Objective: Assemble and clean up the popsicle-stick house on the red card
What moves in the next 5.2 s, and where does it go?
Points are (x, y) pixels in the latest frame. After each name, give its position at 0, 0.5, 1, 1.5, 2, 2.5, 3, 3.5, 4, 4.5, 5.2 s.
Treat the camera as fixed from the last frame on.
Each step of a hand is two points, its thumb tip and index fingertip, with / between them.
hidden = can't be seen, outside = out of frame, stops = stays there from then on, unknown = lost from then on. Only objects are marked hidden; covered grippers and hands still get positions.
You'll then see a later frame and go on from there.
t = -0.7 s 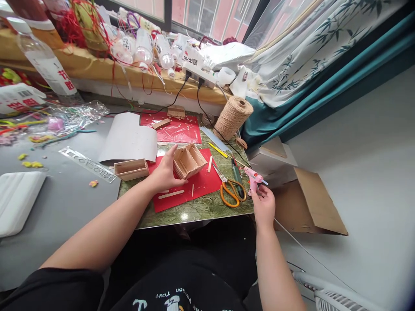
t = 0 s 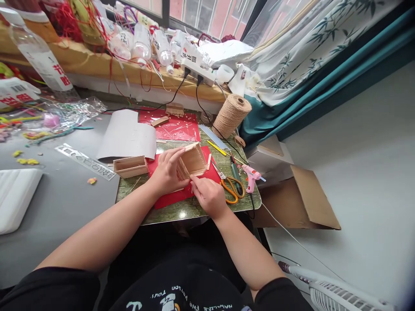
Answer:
popsicle-stick house: (193, 162) (191, 162) (181, 163) (178, 165) (181, 161) (181, 159) (180, 160) stops
left hand: (189, 178)/(185, 150) (190, 178)/(185, 151) (150, 155)/(160, 128) (107, 132)/(148, 125) (184, 172)/(184, 172) (186, 173)/(186, 175) (186, 173)/(185, 177) (180, 163)/(184, 159) (152, 148)/(150, 131) (161, 164)/(153, 167) (172, 194)/(174, 191)
right hand: (195, 186)/(189, 176) (196, 183)/(190, 177) (192, 179)/(189, 175) (189, 181)/(186, 180) (190, 179)/(188, 179) (189, 178)/(191, 184) (196, 175)/(195, 177) (204, 178)/(203, 181) (202, 182)/(200, 184) (205, 184)/(203, 185) (202, 186)/(201, 184)

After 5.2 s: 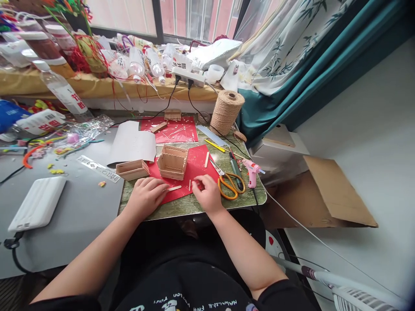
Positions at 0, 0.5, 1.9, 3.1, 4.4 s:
popsicle-stick house: (172, 162) (172, 162) (180, 169) (178, 163) (169, 157)
thin short wooden sliver: (190, 185) (186, 185) (200, 180) (209, 172) hidden
left hand: (166, 191)/(168, 188) (175, 183)/(173, 175) (179, 179)/(181, 170) (174, 166)/(161, 144) (169, 162)/(158, 137)
right hand: (194, 183)/(193, 181) (189, 186)/(188, 188) (207, 180)/(200, 180) (208, 173)/(206, 172) (178, 163)/(170, 160)

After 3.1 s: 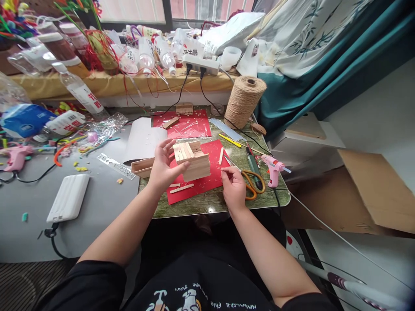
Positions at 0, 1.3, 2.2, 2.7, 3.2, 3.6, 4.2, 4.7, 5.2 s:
popsicle-stick house: (192, 161) (181, 154) (184, 157) (190, 151) (191, 152) (187, 153) (189, 162) stops
thin short wooden sliver: (224, 170) hidden hidden (191, 166) (189, 168) (192, 164) (191, 157) (212, 157) (207, 169)
left hand: (187, 164)/(173, 141) (183, 161)/(170, 135) (189, 175)/(175, 141) (189, 174)/(177, 144) (191, 177)/(178, 147) (190, 175)/(173, 140) (187, 160)/(176, 143) (178, 148)/(176, 145) (175, 153)/(172, 141)
right hand: (224, 172)/(222, 170) (192, 162)/(184, 159) (191, 160)/(185, 160) (197, 168)/(191, 165) (197, 171)/(190, 169) (200, 167)/(194, 164) (200, 162)/(192, 159) (216, 160)/(215, 161) (210, 172)/(210, 176)

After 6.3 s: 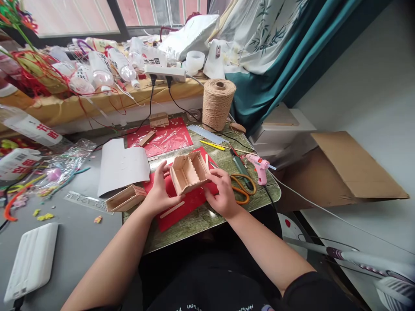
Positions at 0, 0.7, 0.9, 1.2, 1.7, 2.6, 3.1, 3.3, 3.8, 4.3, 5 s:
popsicle-stick house: (189, 172) (188, 177) (188, 178) (188, 178) (186, 179) (176, 168) stops
narrow popsicle-stick tray: (126, 199) (126, 199) (126, 199) (126, 199) (126, 199) (126, 199) (126, 199) (133, 193) (168, 168) stops
left hand: (182, 195)/(167, 162) (186, 195)/(170, 169) (184, 193)/(169, 170) (184, 195)/(167, 167) (185, 196)/(172, 167) (179, 186)/(159, 161) (133, 200)/(128, 182) (129, 199)/(129, 192) (154, 170)/(163, 161) (157, 165)/(166, 156) (158, 165)/(174, 160)
right hand: (206, 188)/(206, 175) (208, 191)/(202, 186) (207, 192)/(200, 187) (208, 192)/(200, 188) (207, 192)/(202, 185) (202, 188)/(197, 182) (202, 189)/(197, 186) stops

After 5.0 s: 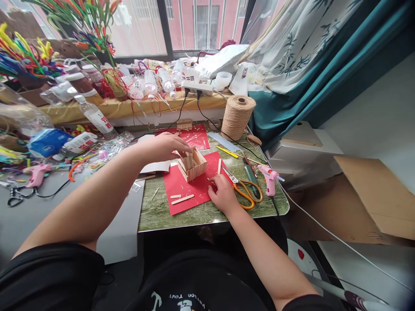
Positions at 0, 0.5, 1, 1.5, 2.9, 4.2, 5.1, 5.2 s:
popsicle-stick house: (193, 165) (192, 164) (192, 162) (192, 165) (190, 167) (200, 167) stops
narrow popsicle-stick tray: (187, 160) (187, 161) (185, 158) (181, 166) (182, 168) (198, 164) stops
left hand: (181, 156)/(193, 154) (179, 158)/(195, 153) (193, 180)/(174, 152) (188, 181)/(173, 155) (190, 179)/(176, 158) (187, 170)/(194, 161) stops
right hand: (211, 186)/(209, 183) (211, 186)/(208, 182) (202, 178)/(198, 166) (185, 167)/(193, 145) (184, 169)/(191, 147) (207, 171)/(202, 163) (211, 172)/(204, 168) (211, 171)/(205, 168)

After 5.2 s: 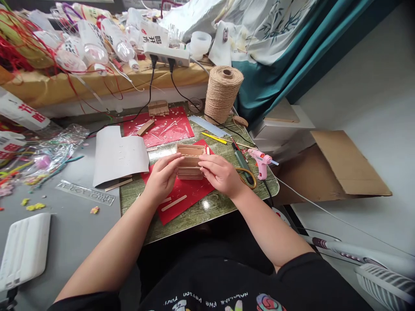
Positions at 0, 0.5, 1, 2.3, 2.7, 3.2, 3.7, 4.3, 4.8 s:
popsicle-stick house: (190, 162) (189, 163) (192, 165) (198, 164) (200, 166) (200, 168) stops
narrow popsicle-stick tray: (189, 162) (190, 164) (194, 167) (198, 164) (200, 166) hidden hidden hidden hidden
left hand: (177, 169)/(185, 158) (178, 174)/(183, 161) (187, 180)/(193, 168) (195, 174)/(199, 162) (198, 174)/(200, 163) (203, 169)/(204, 159) (214, 166)/(204, 162) (211, 161)/(205, 158) (209, 162)/(199, 165)
right hand: (204, 169)/(195, 166) (205, 170)/(203, 152) (207, 156)/(199, 149) (191, 185)/(208, 159) (193, 186)/(209, 160) (192, 187)/(212, 156) (193, 186)/(210, 157) (194, 185)/(206, 161) (193, 185)/(205, 161)

